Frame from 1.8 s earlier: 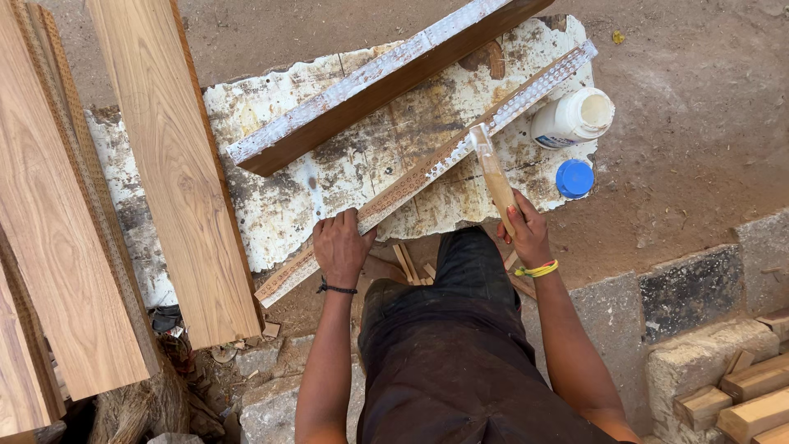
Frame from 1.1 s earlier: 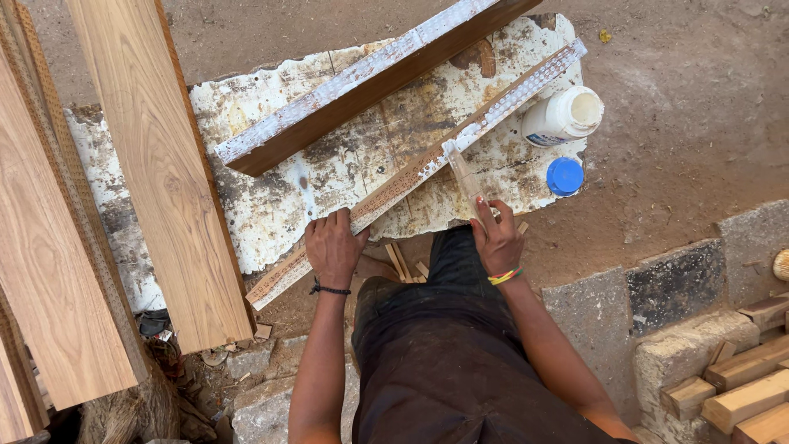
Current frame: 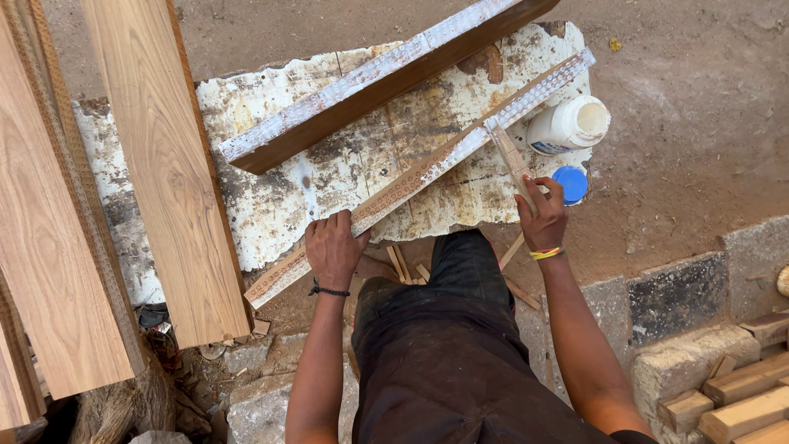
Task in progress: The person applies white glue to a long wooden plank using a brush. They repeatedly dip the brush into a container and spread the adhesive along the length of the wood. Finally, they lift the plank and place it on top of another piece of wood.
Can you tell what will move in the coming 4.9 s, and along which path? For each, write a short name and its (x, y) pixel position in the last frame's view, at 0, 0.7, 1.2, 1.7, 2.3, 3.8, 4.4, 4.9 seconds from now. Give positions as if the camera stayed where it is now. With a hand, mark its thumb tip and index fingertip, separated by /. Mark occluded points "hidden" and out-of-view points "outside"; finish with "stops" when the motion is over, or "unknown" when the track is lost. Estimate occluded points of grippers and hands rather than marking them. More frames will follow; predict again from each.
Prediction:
flat wooden glue spreader stick: (513, 164) (523, 167) (525, 113) (481, 181) (477, 146) (531, 116) (528, 140) (514, 175)
right hand: (517, 197)/(526, 175) (526, 197)/(536, 176) (532, 146)/(539, 124) (493, 213)/(498, 191) (495, 179)/(497, 158) (537, 150)/(548, 128) (533, 175)/(543, 156) (515, 209)/(525, 189)

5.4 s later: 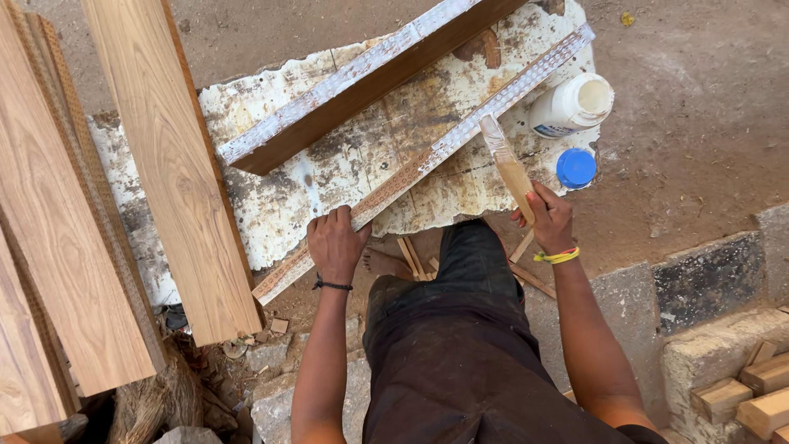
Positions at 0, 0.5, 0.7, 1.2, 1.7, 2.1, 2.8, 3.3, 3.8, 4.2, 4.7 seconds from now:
flat wooden glue spreader stick: (510, 169) (528, 164) (569, 153) (492, 181) (503, 167) (511, 162) (478, 158) (532, 125) (477, 183) (623, 134) (614, 105)
right hand: (531, 189)/(523, 181) (549, 183)/(540, 189) (567, 184)/(575, 176) (519, 205)/(522, 190) (532, 203)/(525, 183) (535, 186)/(523, 168) (507, 190)/(497, 170) (559, 151)/(549, 135) (501, 209)/(496, 193) (624, 177)/(641, 154) (633, 123)/(632, 120)

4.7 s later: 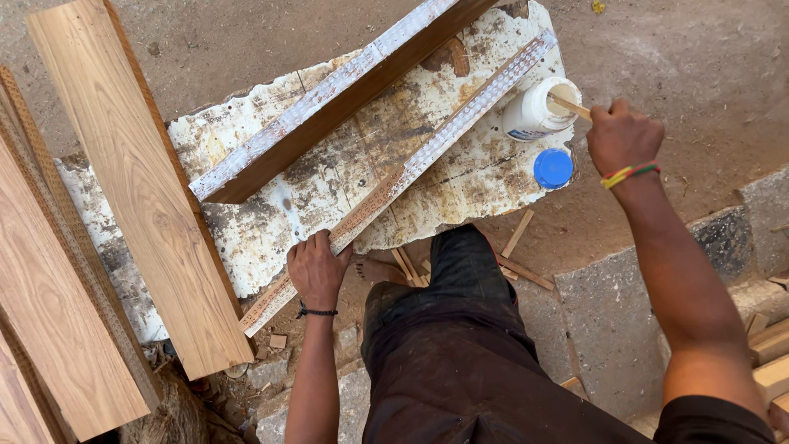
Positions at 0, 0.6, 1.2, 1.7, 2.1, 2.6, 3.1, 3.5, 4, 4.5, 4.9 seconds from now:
flat wooden glue spreader stick: (579, 111) (562, 102) (589, 126) (573, 155) (564, 160) (531, 157) (560, 149) (570, 157) (484, 170) (445, 187) (445, 180)
long wooden plank with narrow textured edge: (399, 183) (405, 181) (397, 185) (396, 187) (401, 179) (400, 183) (396, 182) (400, 182) (409, 163) (424, 146) (426, 146)
left hand: (353, 247)/(326, 243) (356, 247)/(328, 240) (355, 245)/(328, 244) (354, 246)/(329, 246) (354, 243)/(328, 245) (353, 247)/(328, 241) (353, 244)/(328, 240) (334, 269)/(302, 259) (339, 261)/(312, 260) (361, 236)/(333, 232) (356, 244)/(327, 238)
right hand: (599, 127)/(598, 125) (577, 102)/(578, 102) (606, 138)/(611, 126) (584, 179)/(587, 167) (572, 176)/(564, 169) (550, 181)/(549, 170) (562, 182)/(565, 168) (574, 196)/(565, 180) (491, 219)/(493, 196) (461, 224)/(462, 198) (461, 213)/(461, 193)

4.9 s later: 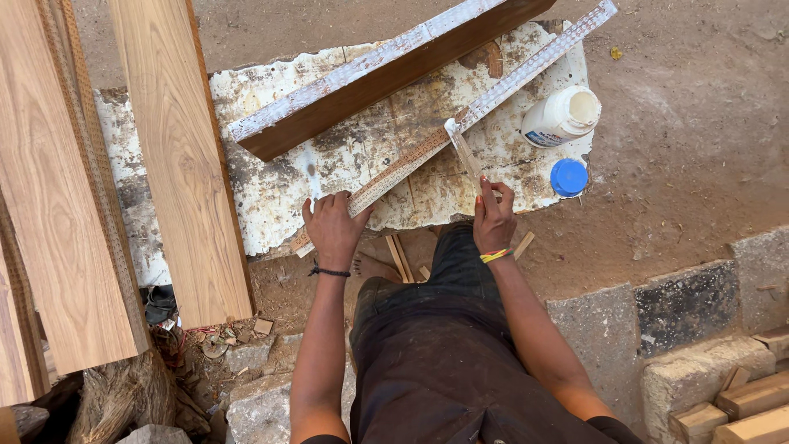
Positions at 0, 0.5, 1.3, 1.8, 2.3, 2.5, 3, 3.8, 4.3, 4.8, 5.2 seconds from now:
flat wooden glue spreader stick: (469, 163) (466, 168) (462, 182) (463, 185) (468, 180) (485, 159) (480, 160) (500, 150) (463, 171) (480, 172) (485, 160)
long wooden plank with narrow textured edge: (456, 128) (460, 127) (456, 125) (457, 122) (451, 127) (450, 124) (453, 118) (469, 115) (464, 117) (463, 122) (463, 124)
right hand: (479, 198)/(483, 177) (470, 210)/(475, 185) (482, 218)/(484, 195) (484, 206)/(471, 202) (494, 195)/(488, 207) (509, 155)/(513, 174) (487, 159)/(515, 157) (518, 180)/(520, 159) (483, 200)/(486, 183) (491, 199)/(485, 187) (498, 184)/(498, 168)

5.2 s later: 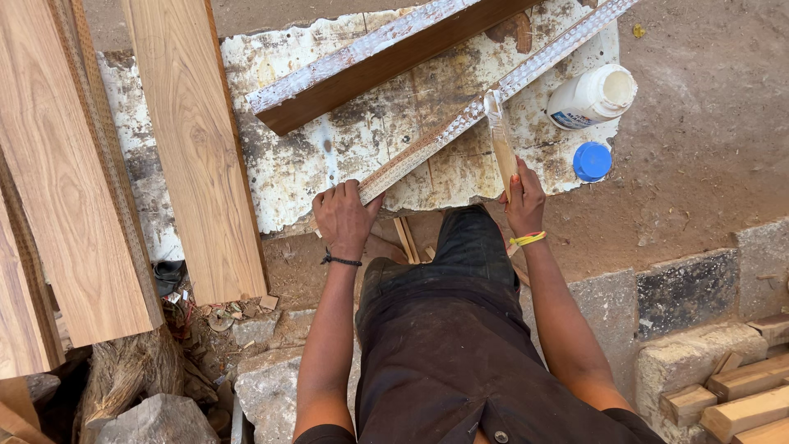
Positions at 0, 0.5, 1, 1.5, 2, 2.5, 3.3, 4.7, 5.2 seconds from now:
flat wooden glue spreader stick: (502, 147) (491, 148) (487, 170) (522, 122) (491, 160) (509, 122) (535, 131) (509, 127) (543, 82)
right hand: (515, 173)/(515, 156) (490, 186)/(499, 163) (492, 206)/(495, 183) (529, 158)/(529, 138) (494, 195)/(499, 169) (508, 160)/(517, 133) (536, 166)/(545, 142) (522, 164)/(523, 140) (554, 119)/(561, 96)

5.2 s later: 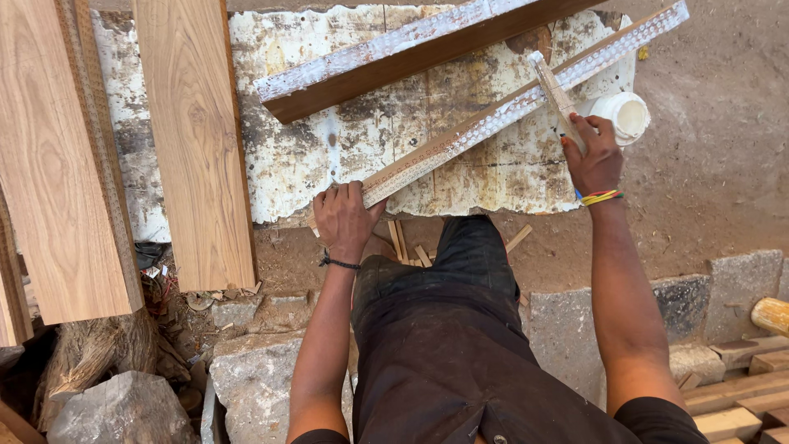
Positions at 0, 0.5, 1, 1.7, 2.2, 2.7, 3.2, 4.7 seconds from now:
flat wooden glue spreader stick: (558, 101) (489, 170) (521, 107) (489, 184) (514, 203) (658, 186) (649, 137) (647, 183)
white plastic glue jar: (614, 120) (614, 120) (614, 120) (614, 120) (614, 120) (614, 120) (626, 135) (625, 138)
right hand: (564, 140)/(575, 117) (499, 206)/(504, 182) (529, 149)/(535, 123) (510, 207)/(494, 203) (526, 225)/(518, 228) (663, 221)/(674, 214) (671, 148)/(667, 154) (660, 209)/(668, 199)

